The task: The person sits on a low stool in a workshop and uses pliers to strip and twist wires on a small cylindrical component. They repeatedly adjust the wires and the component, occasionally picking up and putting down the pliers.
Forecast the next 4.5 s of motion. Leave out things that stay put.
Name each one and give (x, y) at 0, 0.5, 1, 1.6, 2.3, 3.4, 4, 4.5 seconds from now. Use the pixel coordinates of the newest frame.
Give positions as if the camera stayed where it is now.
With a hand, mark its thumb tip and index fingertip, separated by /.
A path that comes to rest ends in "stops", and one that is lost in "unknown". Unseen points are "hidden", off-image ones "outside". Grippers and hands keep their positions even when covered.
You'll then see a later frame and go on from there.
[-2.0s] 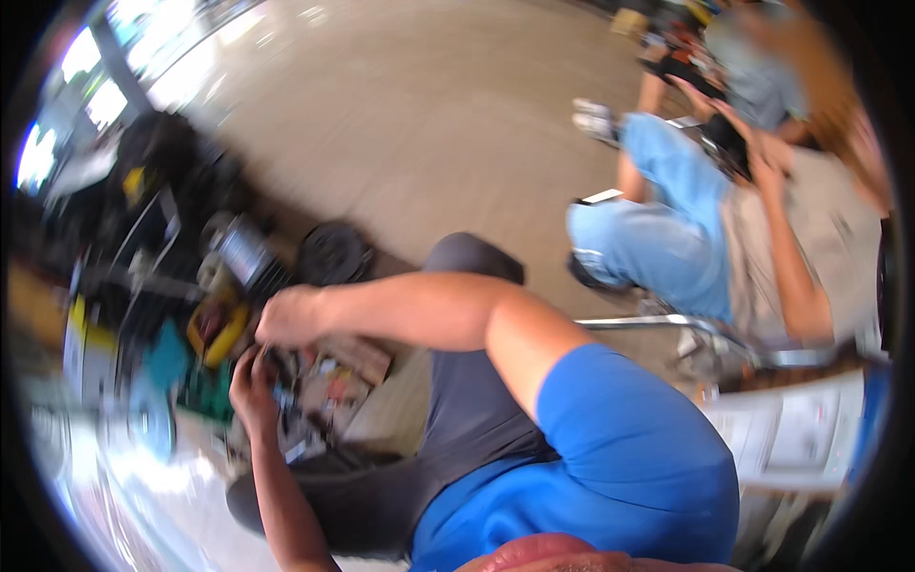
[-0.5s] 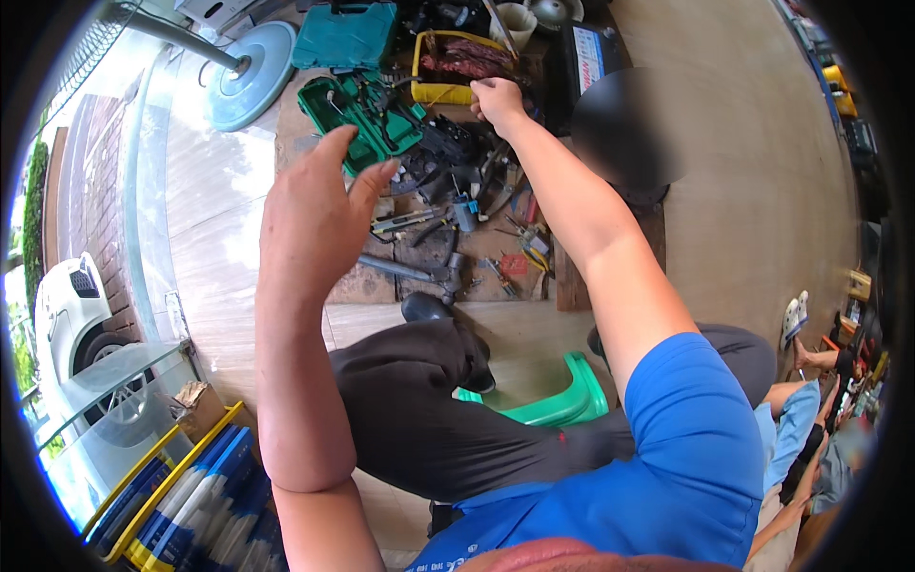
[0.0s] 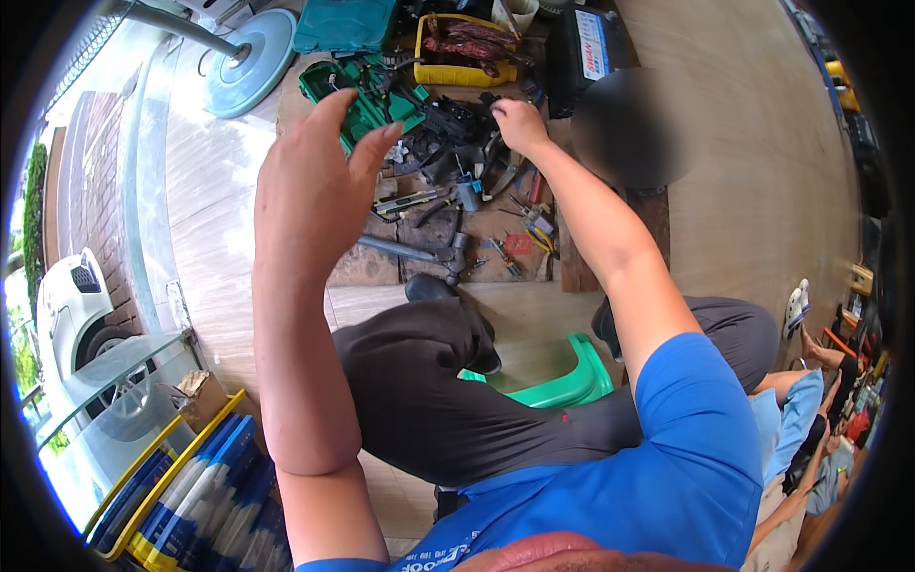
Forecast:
small motor armature with copper windings: hidden (337, 116) hidden hidden hidden (484, 117) (558, 126) (741, 214)
yellow-handled cutting pliers: (539, 236) (539, 236) (539, 236) (539, 236) (539, 236) (539, 236) (515, 262) (829, 301)
left hand: (387, 129)/(348, 106) (355, 167)/(322, 132) (364, 172)/(332, 131) (510, 126)/(462, 74) (508, 127)/(473, 78) (501, 118)/(502, 115) (571, 153)/(574, 116) (744, 218)/(756, 185)
right hand: (496, 114)/(494, 111) (468, 99)/(469, 101) (468, 61)/(470, 62) (619, 241)/(622, 242) (514, 268)/(523, 260) (530, 214)/(548, 218) (514, 256)/(519, 253) (792, 249)/(790, 241)

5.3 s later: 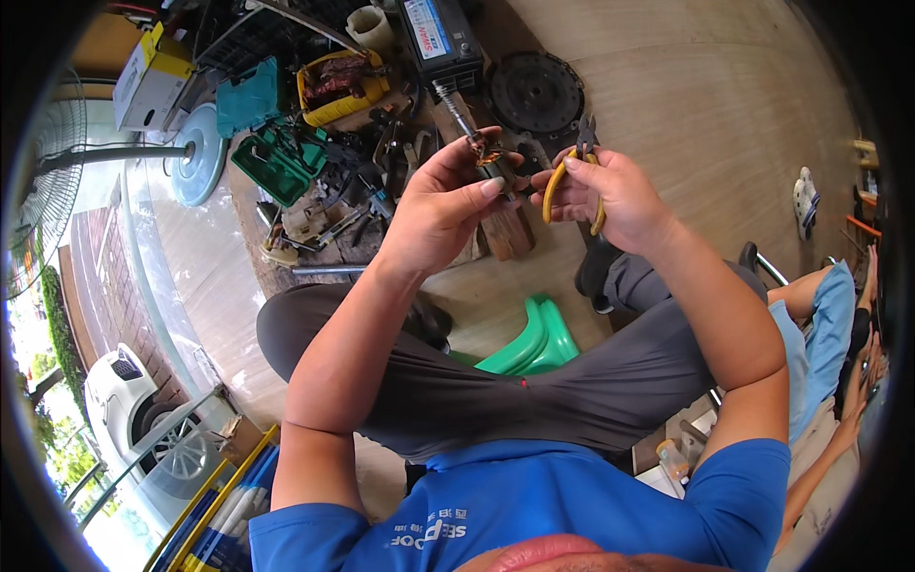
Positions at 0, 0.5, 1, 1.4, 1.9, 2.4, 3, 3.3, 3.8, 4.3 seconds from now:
small motor armature with copper windings: (489, 160) (500, 165) (506, 164) (513, 161) (519, 174) stops
yellow-handled cutting pliers: (579, 174) (562, 201) (557, 210) (552, 209) (569, 212) (558, 221) (548, 213) (546, 214) stops
left hand: (494, 181)/(497, 130) (506, 183)/(506, 140) (514, 191)/(506, 151) (522, 186)/(520, 142) (521, 196)/(530, 146) (512, 182)/(527, 138) (519, 179)/(528, 141) (531, 191)/(532, 143) (540, 199)/(526, 150) (536, 199)/(529, 150)
right hand: (570, 155)/(555, 159) (554, 191)/(544, 187) (549, 196)/(540, 192) (545, 202)/(539, 195) stops

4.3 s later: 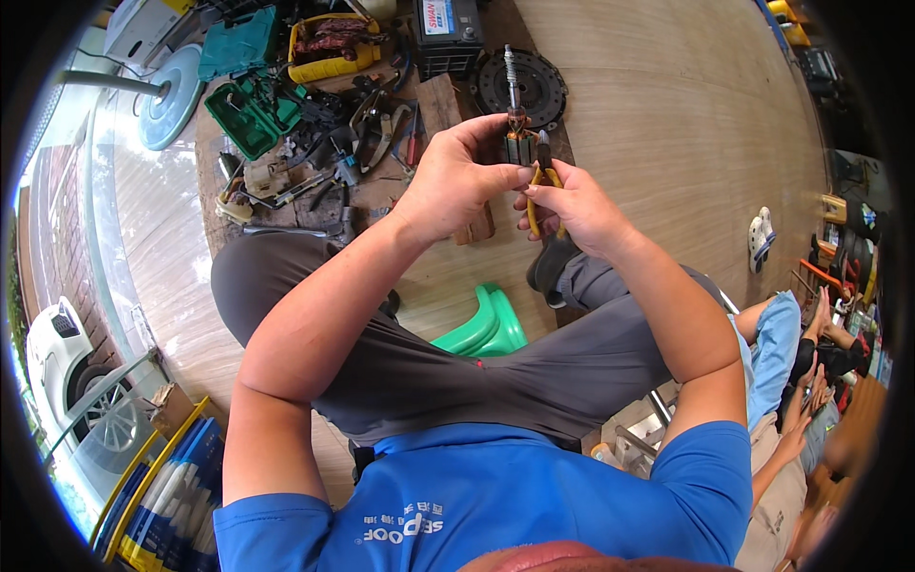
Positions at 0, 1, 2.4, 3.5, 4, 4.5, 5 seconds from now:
small motor armature with copper windings: (519, 142) (520, 142) (513, 143) (509, 132) (508, 127) (496, 118) (489, 115)
left hand: (530, 172)/(528, 128) (530, 171)/(524, 126) (532, 166)/(516, 125) (488, 120)/(513, 108) (487, 116)/(505, 109) (474, 108)/(498, 109) (464, 109)/(495, 111)

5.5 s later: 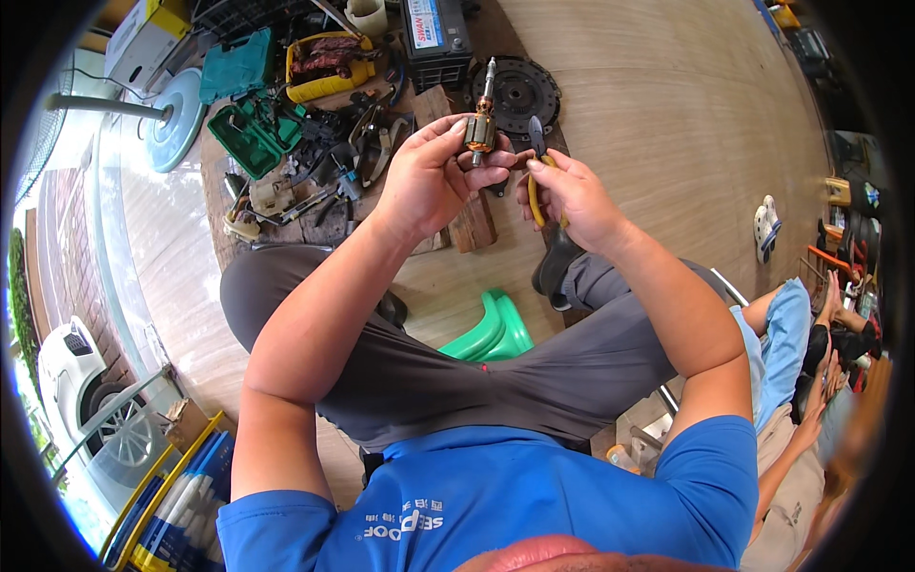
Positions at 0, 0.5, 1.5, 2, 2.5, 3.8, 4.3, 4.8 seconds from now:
small motor armature with copper windings: (480, 130) (482, 131) (480, 135) (476, 134) (485, 140) (494, 141) stops
left hand: (456, 123)/(485, 116) (457, 122)/(487, 116) (457, 123)/(487, 124) (452, 121)/(482, 124) (462, 128)/(492, 128) (473, 128)/(496, 128) stops
right hand: (533, 163)/(516, 167) (530, 167)/(523, 166) (546, 178)/(540, 168) (533, 178)/(526, 173) (535, 177)/(529, 172) (546, 176)/(551, 160) stops

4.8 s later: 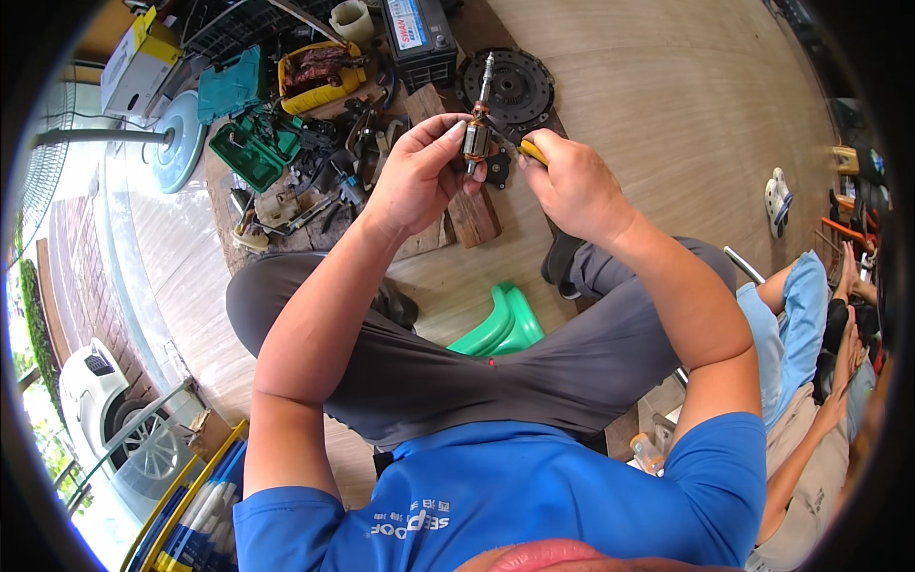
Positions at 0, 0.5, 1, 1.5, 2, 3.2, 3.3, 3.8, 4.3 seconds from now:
small motor armature with copper windings: (476, 136) (473, 136) (442, 110) (352, 107) (433, 98) (470, 117) (461, 112) (440, 111) (471, 126)
yellow-handled cutting pliers: (528, 149) (524, 145) (542, 127) (489, 235) (452, 203) stops
left hand: (456, 121)/(480, 122) (452, 123)/(478, 121) (416, 102)/(439, 91) (312, 83)/(332, 56) (419, 107)/(437, 81) (472, 123)/(466, 105) (449, 113)/(454, 103) (416, 103)/(444, 85) (464, 134)/(474, 102)
right hand: (526, 161)/(535, 151) (521, 156)/(535, 152) (534, 134)/(548, 129) (490, 226)/(487, 229) (519, 119)/(511, 117) (520, 146)/(516, 136) (516, 159)/(513, 146) (546, 129)/(551, 122) (520, 146)/(504, 118)

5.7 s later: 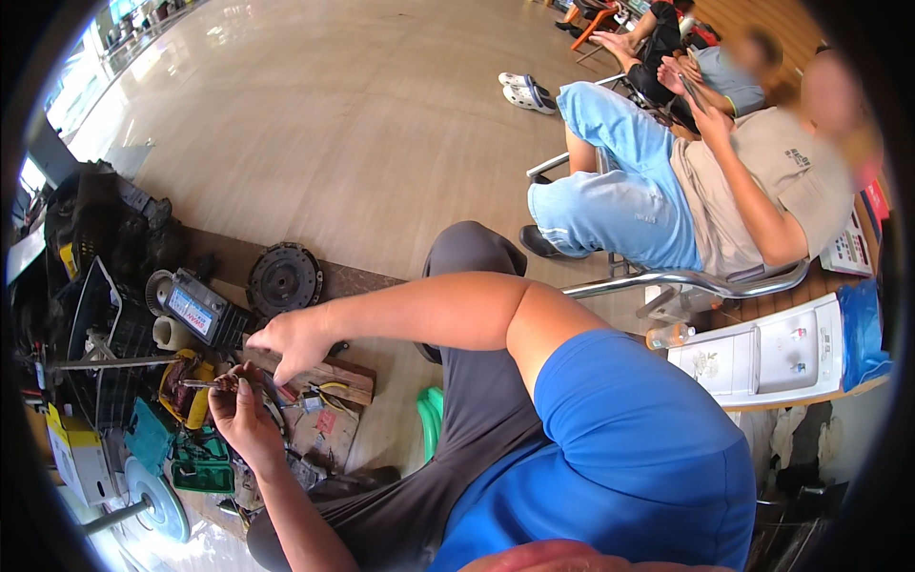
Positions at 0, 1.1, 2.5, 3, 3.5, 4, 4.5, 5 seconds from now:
small motor armature with copper windings: (229, 383) (209, 401) (201, 411) (195, 411) (210, 423) (238, 419) (245, 408) (213, 422)
left hand: (239, 385)/(230, 374) (201, 407)/(200, 387) (205, 415)/(200, 409) (200, 418)/(197, 411) (217, 405)/(214, 400) (239, 427)/(222, 404) (262, 419)/(246, 396) (209, 422)/(206, 413)
right hand: (283, 380)/(260, 349) (261, 364)/(265, 359) (268, 47)/outside outside unknown

